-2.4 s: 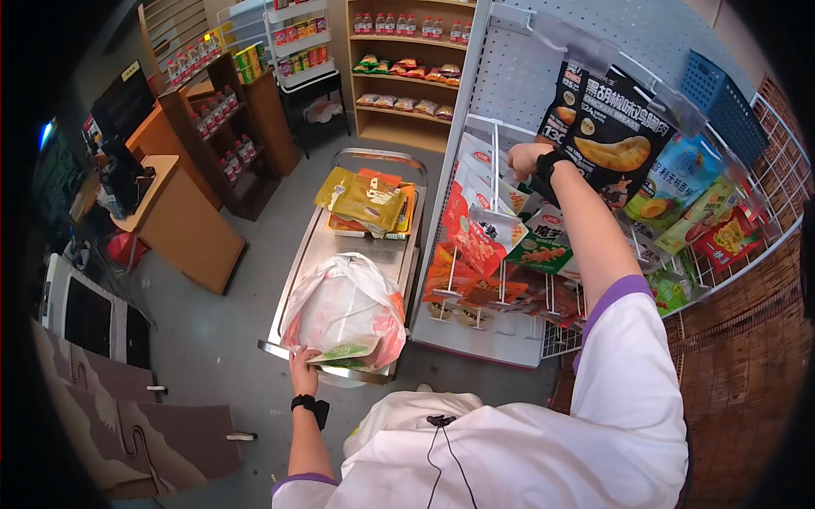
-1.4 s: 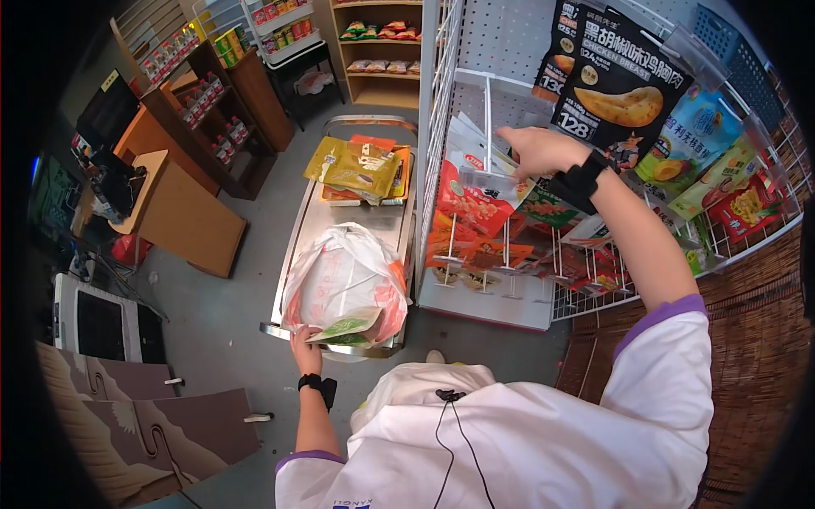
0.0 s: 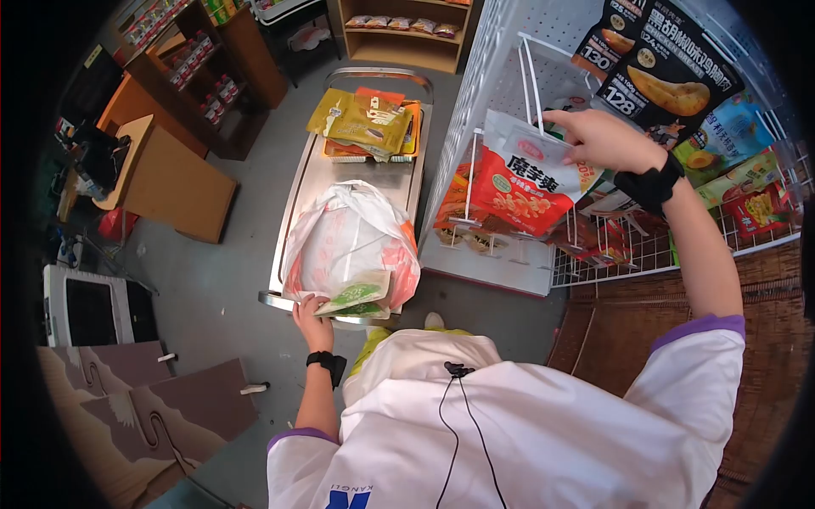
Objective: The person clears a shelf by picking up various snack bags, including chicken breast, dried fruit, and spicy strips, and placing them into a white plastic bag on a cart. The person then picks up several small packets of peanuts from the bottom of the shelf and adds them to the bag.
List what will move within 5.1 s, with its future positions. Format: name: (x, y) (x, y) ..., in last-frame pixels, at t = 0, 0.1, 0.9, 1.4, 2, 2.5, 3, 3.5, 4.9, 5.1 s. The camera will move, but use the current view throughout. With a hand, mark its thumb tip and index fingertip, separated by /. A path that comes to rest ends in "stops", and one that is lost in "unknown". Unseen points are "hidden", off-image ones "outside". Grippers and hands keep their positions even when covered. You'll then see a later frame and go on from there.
red and white snack bags: (526, 178) (529, 182) (481, 263) (358, 265) (364, 279) stops
green and white snack bags: (569, 161) (569, 161) (569, 161) (569, 161) (569, 161) (569, 161) (563, 142) (553, 121) (559, 228) (523, 247)
left hand: (322, 311)/(326, 302) (321, 311)/(324, 302) (312, 308)/(325, 295) (315, 309)/(329, 295) (316, 267)/(333, 275) (312, 270)/(330, 277) (311, 282)/(321, 279) (312, 285)/(327, 286) (315, 283)/(328, 287) (318, 281)/(332, 287)
right hand: (570, 161)/(541, 115) (571, 164)/(545, 108) (503, 258)/(497, 240) (369, 282)/(365, 280) (415, 274)/(412, 259) (600, 179)/(632, 167) (592, 131)/(596, 122) (595, 126)/(593, 122) (586, 219)/(587, 203) (548, 237)/(548, 225)

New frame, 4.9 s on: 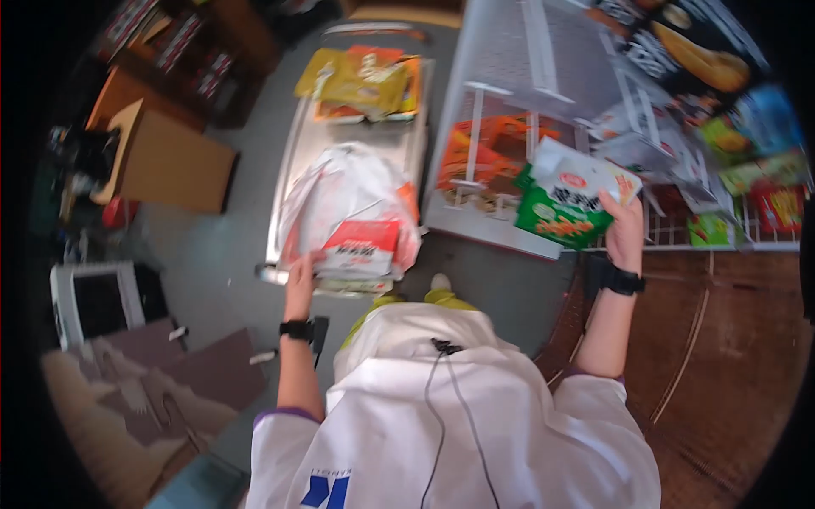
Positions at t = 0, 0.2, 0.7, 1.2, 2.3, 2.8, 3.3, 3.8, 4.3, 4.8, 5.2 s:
green and white snack bags: (570, 197) (531, 218) (342, 219) (362, 232) stops
white spicy strip bags: (633, 137) (633, 137) (633, 137) (633, 137) (642, 147) (636, 126) (640, 124) (639, 151) (627, 216) (475, 231) (290, 198)
left hand: (306, 257)/(321, 259) (308, 255)/(324, 260) (317, 264)/(324, 260) (325, 239)/(325, 218) (310, 243)/(312, 232) (306, 268)/(304, 256) (309, 261)/(308, 253) (309, 262)/(308, 253) (307, 255)/(305, 246) (305, 251)/(308, 241) (291, 258)/(295, 247)
right hand: (601, 192)/(602, 173) (556, 209)/(557, 195) (348, 213)/(344, 204) (380, 263)/(366, 247) (660, 141)/(676, 129) (668, 115)/(667, 107) (662, 121)/(662, 120) (669, 145)/(675, 136) (674, 214)/(676, 199) (512, 226)/(514, 208) (310, 199)/(310, 191)

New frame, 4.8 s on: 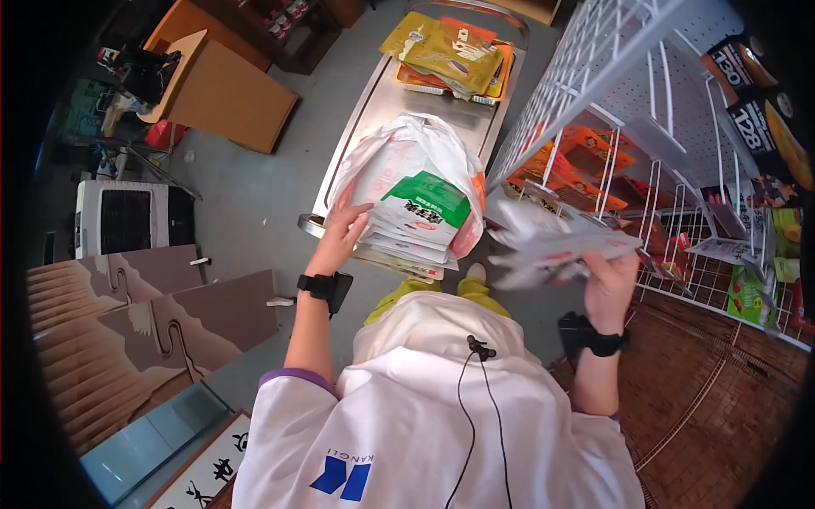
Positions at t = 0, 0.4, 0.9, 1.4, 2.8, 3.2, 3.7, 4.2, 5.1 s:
white spicy strip bags: (554, 247) (364, 158) (388, 180) (419, 167) (436, 187) stops
white beef jerky bags: (781, 284) (781, 284) (781, 284) (781, 284) (781, 284) (768, 281) (760, 246) (753, 268) (637, 331)
white plastic bag: (410, 185) (410, 185) (414, 178) (422, 174) (438, 183) (438, 183) (428, 182) (434, 185) (413, 176)
left hand: (363, 216)/(367, 206) (346, 220)/(352, 209) (395, 139)/(403, 144) (426, 114)/(449, 109) (434, 177)/(435, 167) (400, 166)/(396, 157) (365, 228)/(359, 220) (373, 216)/(368, 209) (343, 192)/(344, 178)
right hand: (590, 252)/(596, 234) (384, 164)/(385, 156) (397, 206)/(394, 200) (427, 185)/(427, 176) (618, 254)/(623, 243) (749, 268)/(762, 279) (755, 238)/(759, 233) (755, 268)/(760, 260) (675, 325)/(683, 309)

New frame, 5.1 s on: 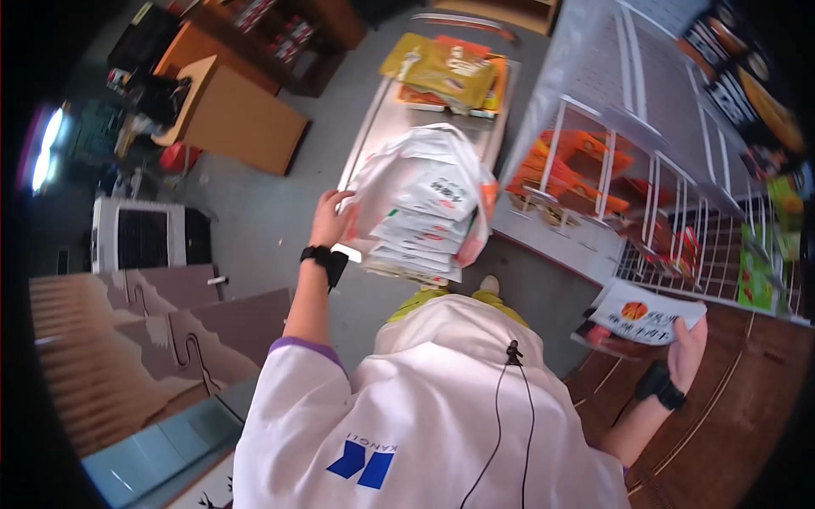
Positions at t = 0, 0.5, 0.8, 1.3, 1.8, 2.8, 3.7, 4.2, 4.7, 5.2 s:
white beef jerky bags: (637, 321) (342, 163) (349, 221) (380, 213) (382, 191) stops
bright green plum bags: (760, 270) (760, 270) (760, 270) (760, 270) (760, 270) (760, 270) (757, 278) (760, 285) (759, 322) (651, 303)
left hand: (351, 207)/(351, 194) (351, 215)/(358, 201) (336, 206)/(341, 197) (360, 230)/(372, 223) (360, 203)/(370, 199) (334, 214)/(338, 212) (332, 213)/(337, 214) (334, 210)/(339, 211) (339, 205)/(344, 205) (380, 180)/(383, 166)
right hand: (681, 316)/(689, 300) (382, 152)/(377, 144) (367, 197)/(360, 198) (384, 192)/(380, 190) (455, 198)/(437, 177) (747, 279)/(736, 261) (748, 281)/(745, 264) (751, 297)/(751, 281) (740, 342)/(743, 330) (652, 337)/(652, 317)

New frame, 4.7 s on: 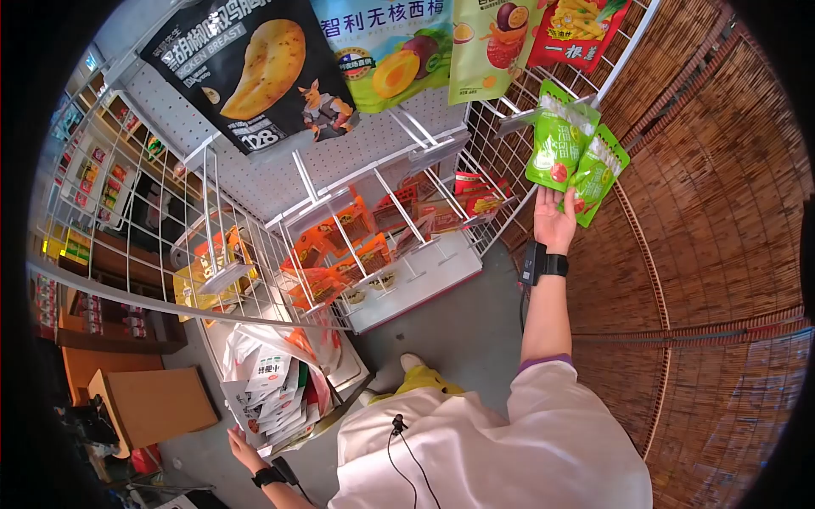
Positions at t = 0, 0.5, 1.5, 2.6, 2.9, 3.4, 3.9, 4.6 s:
bright green plum bags: (573, 153) (459, 280) (226, 429) (201, 428) (203, 435) (185, 451) (239, 418) (239, 413)
left hand: (228, 430)/(235, 425) (207, 413)/(206, 402) (203, 450)/(209, 434) (190, 460)/(197, 441) (190, 459)/(191, 445) (186, 467)/(180, 462) (246, 430)/(241, 419) (256, 413)/(238, 407)
right hand: (574, 192)/(567, 179) (486, 301)/(475, 285) (260, 431)/(236, 393) (221, 410)/(222, 406) (224, 419)/(221, 411) (235, 393)/(233, 386) (281, 380)/(280, 372) (300, 380)/(298, 372)

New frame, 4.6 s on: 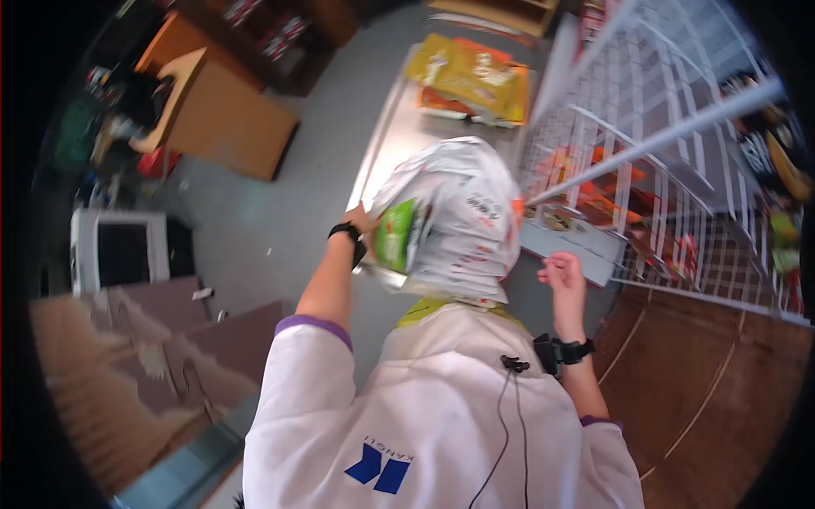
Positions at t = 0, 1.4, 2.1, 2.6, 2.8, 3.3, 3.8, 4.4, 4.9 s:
bright green plum bags: (396, 233) (396, 233) (396, 233) (396, 233) (396, 233) (396, 233) (400, 219) (414, 227) (399, 226)
small orange snack packets: hidden (564, 177) (563, 194) (558, 200) (558, 216) (563, 235) (547, 290) (518, 225) (417, 143)
left hand: (381, 223)/(360, 198) (364, 324)/(354, 307) (396, 309)/(395, 297) (388, 315)/(386, 304) (384, 315)/(383, 304) (376, 299)/(373, 289) (376, 235)/(375, 219) (424, 199)/(427, 191) (410, 241)/(404, 220)
right hand: (550, 265)/(551, 255) (584, 158)/(586, 135) (573, 196)/(573, 183) (576, 198)/(576, 192) (577, 210)/(576, 206) (579, 229)/(579, 228) (573, 286)/(578, 287) (597, 239)/(601, 236) (466, 135)/(455, 130)

